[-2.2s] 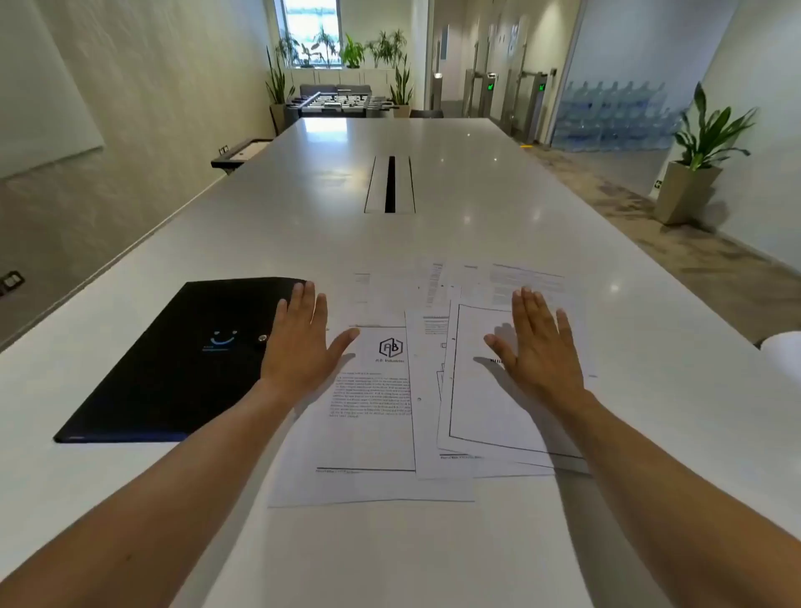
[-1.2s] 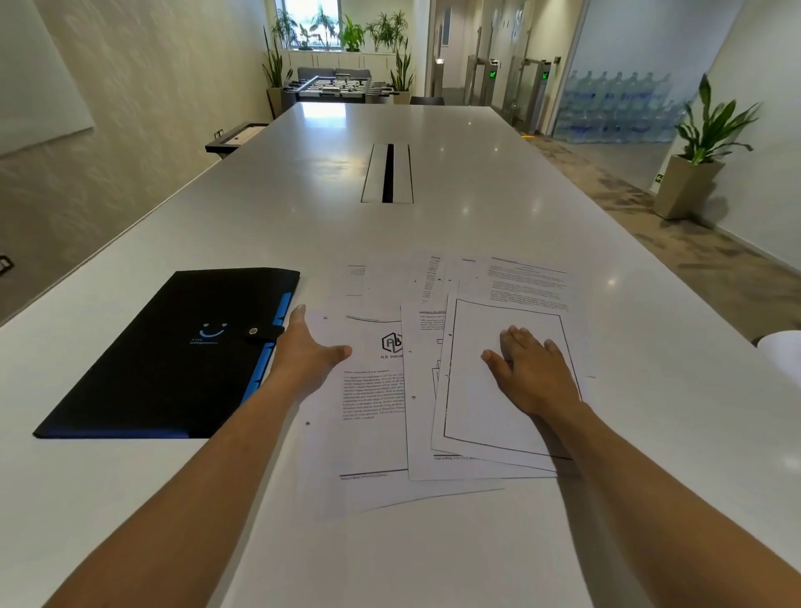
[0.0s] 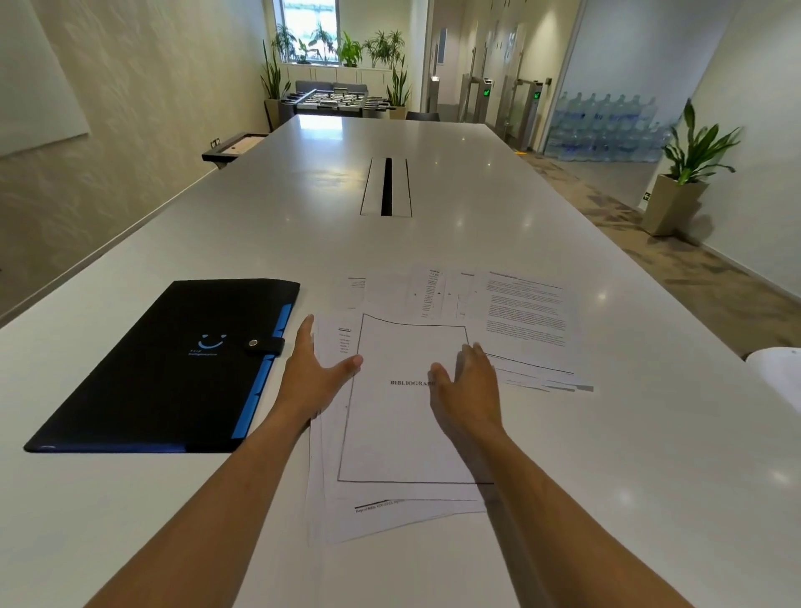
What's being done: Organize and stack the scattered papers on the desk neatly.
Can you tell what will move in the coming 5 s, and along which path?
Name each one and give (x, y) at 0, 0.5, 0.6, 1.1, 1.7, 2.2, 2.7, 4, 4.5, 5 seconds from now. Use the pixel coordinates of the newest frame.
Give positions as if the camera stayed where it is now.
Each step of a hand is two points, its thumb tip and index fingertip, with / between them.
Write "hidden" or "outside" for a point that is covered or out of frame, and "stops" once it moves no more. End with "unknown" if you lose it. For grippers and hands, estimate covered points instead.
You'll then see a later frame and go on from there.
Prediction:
stack of white papers with Bibliography cover: (403, 407) (396, 383) (398, 368) (427, 240) (425, 303) (490, 328) (538, 345) (428, 355) (424, 343) (419, 334)
batch of loose white printed sheets: (473, 311) (473, 311) (473, 311) (473, 311) (473, 311) (473, 311) (437, 323) (370, 320) (360, 318) hidden
left hand: (361, 357)/(313, 313) (351, 351)/(329, 307) (350, 339)/(334, 299) (345, 216)/(321, 167) (383, 290)/(350, 260) (360, 328)/(331, 313) (359, 328)/(318, 311) (358, 316)/(324, 304) (366, 311)/(337, 306) (381, 330)/(360, 293)
right hand: (439, 363)/(469, 343) (442, 351)/(481, 335) (447, 344)/(481, 333) (485, 246)/(518, 205) (471, 318)/(492, 289) (539, 328)/(553, 317) (582, 342)/(612, 334) (467, 328)/(484, 318) (467, 331)/(481, 336) (467, 324)/(485, 316)

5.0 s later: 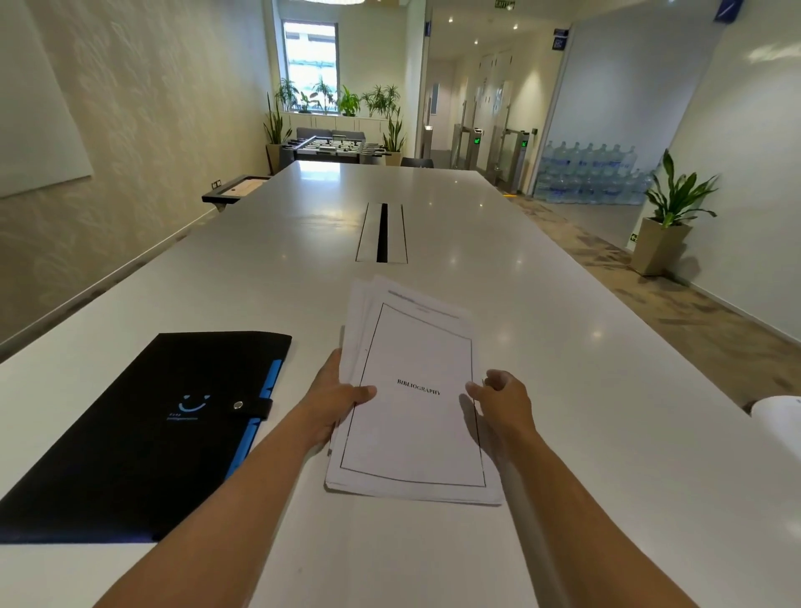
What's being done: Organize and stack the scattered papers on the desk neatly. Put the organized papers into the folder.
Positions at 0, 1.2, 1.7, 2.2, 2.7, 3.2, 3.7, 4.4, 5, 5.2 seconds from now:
stack of white papers with Bibliography cover: (416, 395) (419, 327) (422, 328) (421, 330) (421, 328) (418, 324) (419, 321) (432, 298) (428, 343) (428, 314)
left hand: (376, 392)/(354, 350) (387, 322)/(352, 273) (389, 298)/(354, 269) (392, 243)/(363, 189) (368, 248)/(331, 206) (360, 299)/(355, 277) (379, 298)/(369, 283) (390, 305)/(358, 317) (344, 317)/(346, 308) (336, 299)/(333, 287)
right hand: (465, 383)/(485, 374) (471, 338)/(493, 294) (468, 339)/(489, 297) (479, 276)/(534, 199) (486, 283)/(530, 217) (481, 321)/(492, 295) (470, 329)/(479, 302) (491, 360)/(499, 345) (510, 349)/(510, 332) (517, 327)/(523, 306)

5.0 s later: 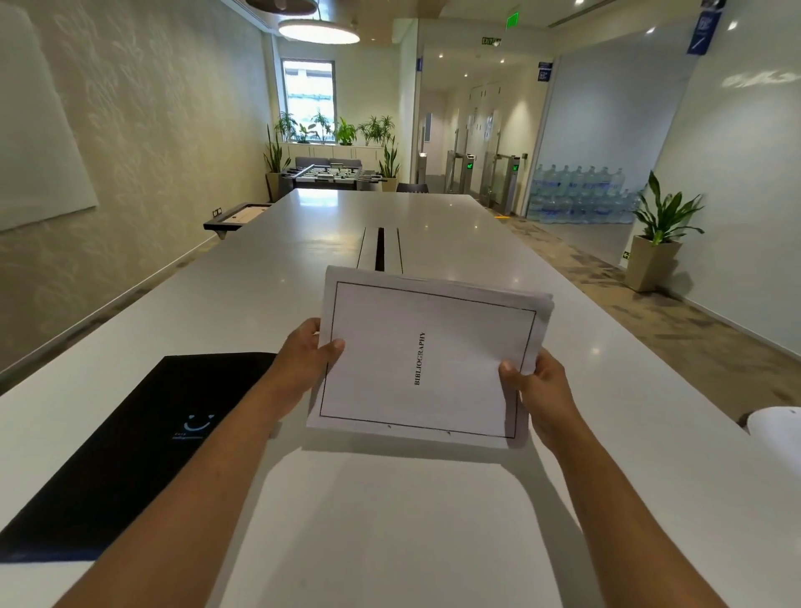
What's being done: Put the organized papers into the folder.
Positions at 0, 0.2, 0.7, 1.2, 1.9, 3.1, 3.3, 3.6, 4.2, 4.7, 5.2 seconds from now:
stack of white papers with Bibliography cover: (423, 359) (423, 331) (414, 370) (413, 366) (412, 363) (411, 365) (411, 366) (411, 364) (409, 364) (410, 361) (421, 340)
left hand: (343, 336)/(345, 327) (336, 318)/(332, 307) (349, 341)/(324, 286) (346, 337)/(338, 302) (340, 326)/(338, 296) (330, 335)/(316, 300) (325, 337)/(301, 299) (332, 363)/(316, 338) (335, 380)/(321, 359) (337, 384)/(327, 363) (333, 340)/(332, 323)
right hand: (501, 363)/(501, 347) (506, 341)/(511, 322) (491, 353)/(546, 303) (499, 339)/(497, 310) (497, 329)/(486, 300) (503, 333)/(519, 296) (499, 341)/(526, 302) (491, 366)/(497, 344) (485, 383)/(491, 360) (485, 387)/(489, 369) (492, 382)/(496, 360)

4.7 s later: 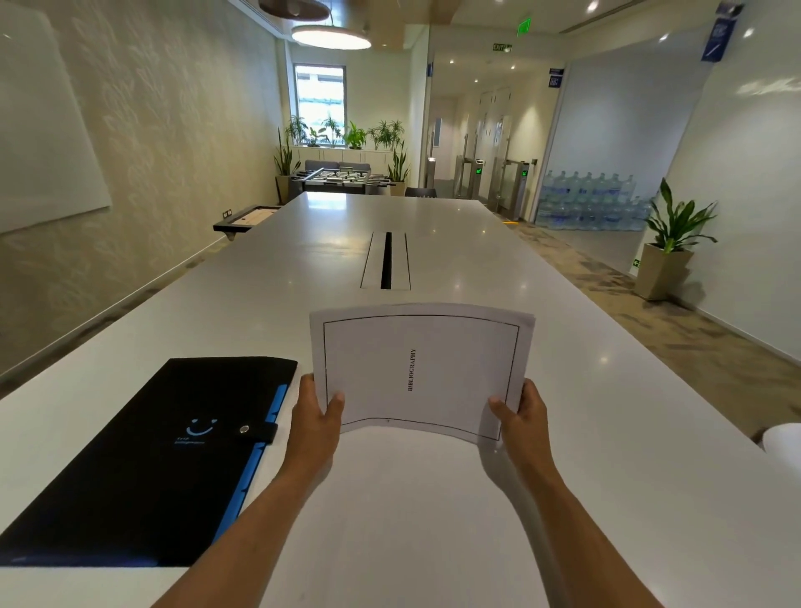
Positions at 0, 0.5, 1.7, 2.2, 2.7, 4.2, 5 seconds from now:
stack of white papers with Bibliography cover: (416, 370) (427, 350) (425, 357) (420, 356) (416, 353) (418, 327) (416, 346)
left hand: (341, 392)/(331, 370) (337, 348)/(337, 331) (385, 331)/(381, 316) (372, 320)/(342, 288) (345, 276)/(349, 249) (346, 306)/(356, 313) (349, 322)/(352, 319)
right hand: (492, 399)/(497, 380) (500, 394)/(504, 371) (471, 350)/(495, 316) (471, 359)/(491, 316) (468, 322)/(528, 254) (496, 326)/(490, 340) (484, 344)/(474, 347)

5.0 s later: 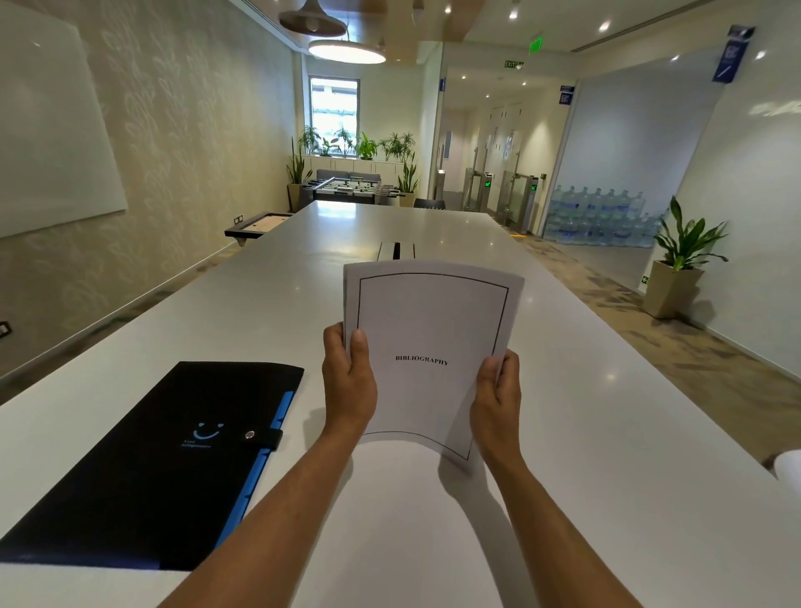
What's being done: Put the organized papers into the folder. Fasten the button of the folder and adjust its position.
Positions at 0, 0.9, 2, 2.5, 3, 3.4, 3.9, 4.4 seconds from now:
stack of white papers with Bibliography cover: (423, 357) (427, 358) (417, 457) stops
black and blue smiley folder: (173, 453) (173, 453) (173, 453) (173, 453) (173, 453) (183, 467) (194, 470) (194, 471)
left hand: (358, 331)/(361, 329) (363, 345)/(368, 359) (363, 427)/(357, 397) (355, 423)/(359, 414) (243, 421)/(246, 400) (233, 449)/(225, 425) (251, 458)/(241, 425) (275, 443)/(245, 426)
right hand: (490, 357)/(480, 360) (483, 366)/(483, 364) (470, 462)/(481, 432) (476, 466)/(480, 453) (368, 437)/(366, 433) (295, 446)/(296, 432) (254, 442)/(281, 451) (289, 427)/(292, 409)

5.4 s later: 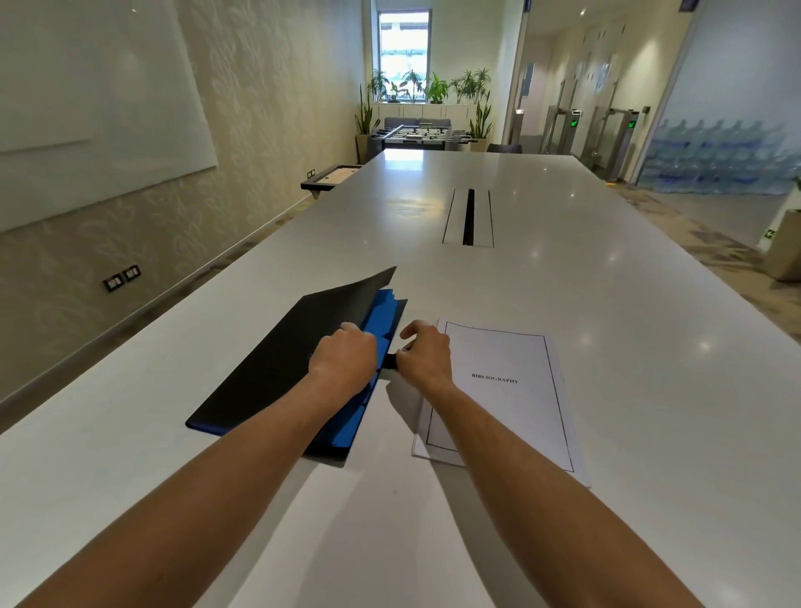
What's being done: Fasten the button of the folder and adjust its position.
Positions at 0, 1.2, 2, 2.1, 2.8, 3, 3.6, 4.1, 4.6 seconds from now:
black and blue smiley folder: (307, 367) (313, 365) (333, 369) stops
left hand: (364, 351)/(360, 339) (354, 342)/(351, 344) (427, 396)/(387, 356) stops
right hand: (400, 355)/(403, 334) (402, 345)/(421, 329) (536, 388)/(562, 400) (541, 384)/(566, 403) (541, 368)/(572, 383) (533, 376)/(561, 393) (535, 382)/(574, 379) (521, 357)/(544, 369) (540, 376)/(547, 380)

